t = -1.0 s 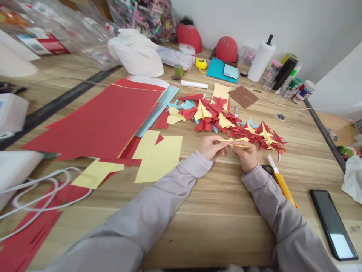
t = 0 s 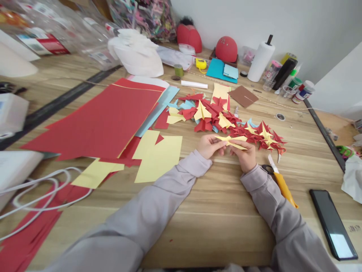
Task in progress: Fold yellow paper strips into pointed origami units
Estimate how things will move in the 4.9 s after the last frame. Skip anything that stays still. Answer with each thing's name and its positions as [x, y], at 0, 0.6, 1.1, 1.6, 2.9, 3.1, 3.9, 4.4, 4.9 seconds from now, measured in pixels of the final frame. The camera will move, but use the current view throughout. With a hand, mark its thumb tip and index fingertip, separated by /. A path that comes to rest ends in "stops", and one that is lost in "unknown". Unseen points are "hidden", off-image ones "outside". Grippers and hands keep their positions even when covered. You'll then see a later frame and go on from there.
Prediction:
folded yellow paper piece: [231, 141] [231, 141] [230, 141] [229, 146] [229, 153] [229, 154] [230, 153] stops
left hand: [230, 143]/[226, 143] [229, 141]/[225, 143] [230, 142]/[226, 143] [233, 146]/[226, 148] [233, 148]/[224, 150] [234, 148]/[226, 151] [232, 142]/[227, 141] stops
right hand: [229, 146]/[229, 142] [230, 145]/[229, 141] [230, 146]/[229, 143] [233, 143]/[234, 136] [223, 155]/[228, 147] [223, 155]/[230, 147] [223, 153]/[228, 148] stops

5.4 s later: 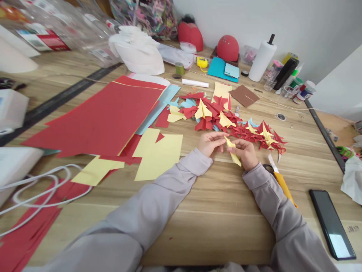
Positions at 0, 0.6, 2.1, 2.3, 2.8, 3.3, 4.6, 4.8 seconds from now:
left hand: [228, 141]/[229, 135] [227, 139]/[228, 138] [230, 139]/[227, 140] [229, 138]/[226, 141] [228, 136]/[224, 140] [226, 135]/[221, 142] [234, 142]/[228, 145] [234, 143]/[228, 145]

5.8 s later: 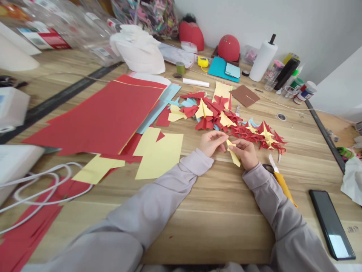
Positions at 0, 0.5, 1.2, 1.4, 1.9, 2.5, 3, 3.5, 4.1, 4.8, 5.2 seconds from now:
folded yellow paper piece: [233, 151] [232, 151] [231, 143] [231, 139] [235, 140] [233, 143] stops
left hand: [231, 137]/[227, 138] [228, 139]/[225, 129] [227, 135]/[222, 135] [223, 131]/[216, 131] [232, 142]/[231, 139] [234, 145]/[231, 144] [232, 145]/[229, 144] [231, 145]/[228, 142] [232, 143]/[228, 141] [233, 145]/[229, 144] [234, 145]/[229, 143]
right hand: [229, 147]/[230, 145] [228, 148]/[229, 145] [238, 140]/[232, 138] [239, 141]/[237, 129] [232, 143]/[233, 141] [231, 145]/[231, 145] [230, 147]/[231, 145] [232, 145]/[233, 143] [240, 140]/[235, 140] [231, 145]/[234, 143] [229, 146]/[232, 142]

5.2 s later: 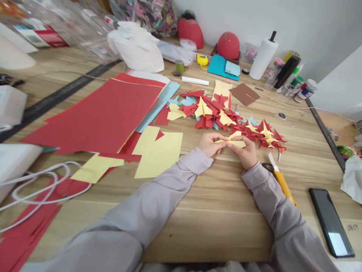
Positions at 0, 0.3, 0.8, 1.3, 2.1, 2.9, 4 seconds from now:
left hand: [234, 144]/[229, 142] [233, 144]/[229, 142] [233, 144]/[230, 139] [232, 143]/[229, 139] [232, 142]/[225, 141] [231, 142]/[217, 141] [231, 145]/[219, 143]
right hand: [228, 145]/[232, 141] [229, 143]/[231, 142] [230, 143]/[233, 140] [229, 144]/[232, 140] [230, 144]/[235, 141] [236, 138]/[237, 129] [230, 143]/[234, 135]

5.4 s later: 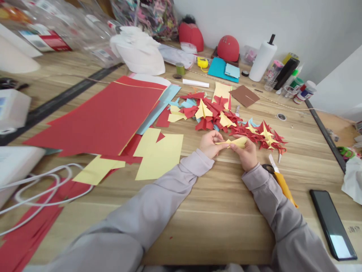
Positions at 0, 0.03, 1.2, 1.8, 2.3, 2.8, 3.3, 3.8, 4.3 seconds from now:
folded yellow paper piece: [234, 143] [234, 143] [236, 140] [238, 139] [239, 139] [239, 137] [236, 138] [237, 135] [234, 141]
left hand: [233, 144]/[222, 140] [233, 144]/[222, 141] [230, 141]/[224, 134] [227, 139]/[226, 132] [226, 138]/[226, 131] [227, 136]/[223, 130] [229, 139]/[224, 135] [226, 136]/[218, 135] [232, 147]/[232, 134]
right hand: [231, 144]/[234, 137] [231, 144]/[234, 137] [234, 141]/[237, 137] [237, 139]/[239, 137] [238, 139]/[240, 137] [242, 137]/[242, 134] [244, 135]/[239, 138] [249, 134]/[242, 136] [242, 135]/[236, 141]

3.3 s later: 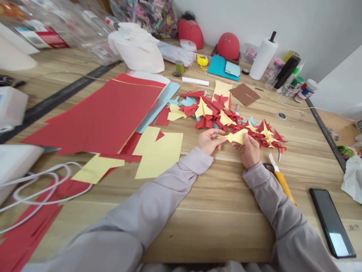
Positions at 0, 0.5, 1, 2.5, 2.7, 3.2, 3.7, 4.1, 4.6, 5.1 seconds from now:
folded yellow paper piece: [236, 137] [237, 134] [234, 140] [224, 136] [225, 137] [223, 136] [223, 138] [223, 139] [223, 139] [223, 142]
left hand: [229, 138]/[224, 133] [226, 135]/[217, 133] [232, 146]/[232, 132] [227, 139]/[225, 135] [231, 143]/[228, 135] [231, 140]/[228, 138] [233, 143]/[227, 141] [234, 146]/[226, 141] [233, 144]/[229, 139] [233, 145]/[229, 143]
right hand: [245, 133]/[239, 137] [249, 133]/[242, 134] [242, 134]/[236, 139] [232, 141]/[231, 139] [233, 141]/[233, 140] [232, 142]/[232, 140] [231, 143]/[232, 140] [231, 144]/[232, 141] [230, 144]/[231, 141] [231, 145]/[232, 144]

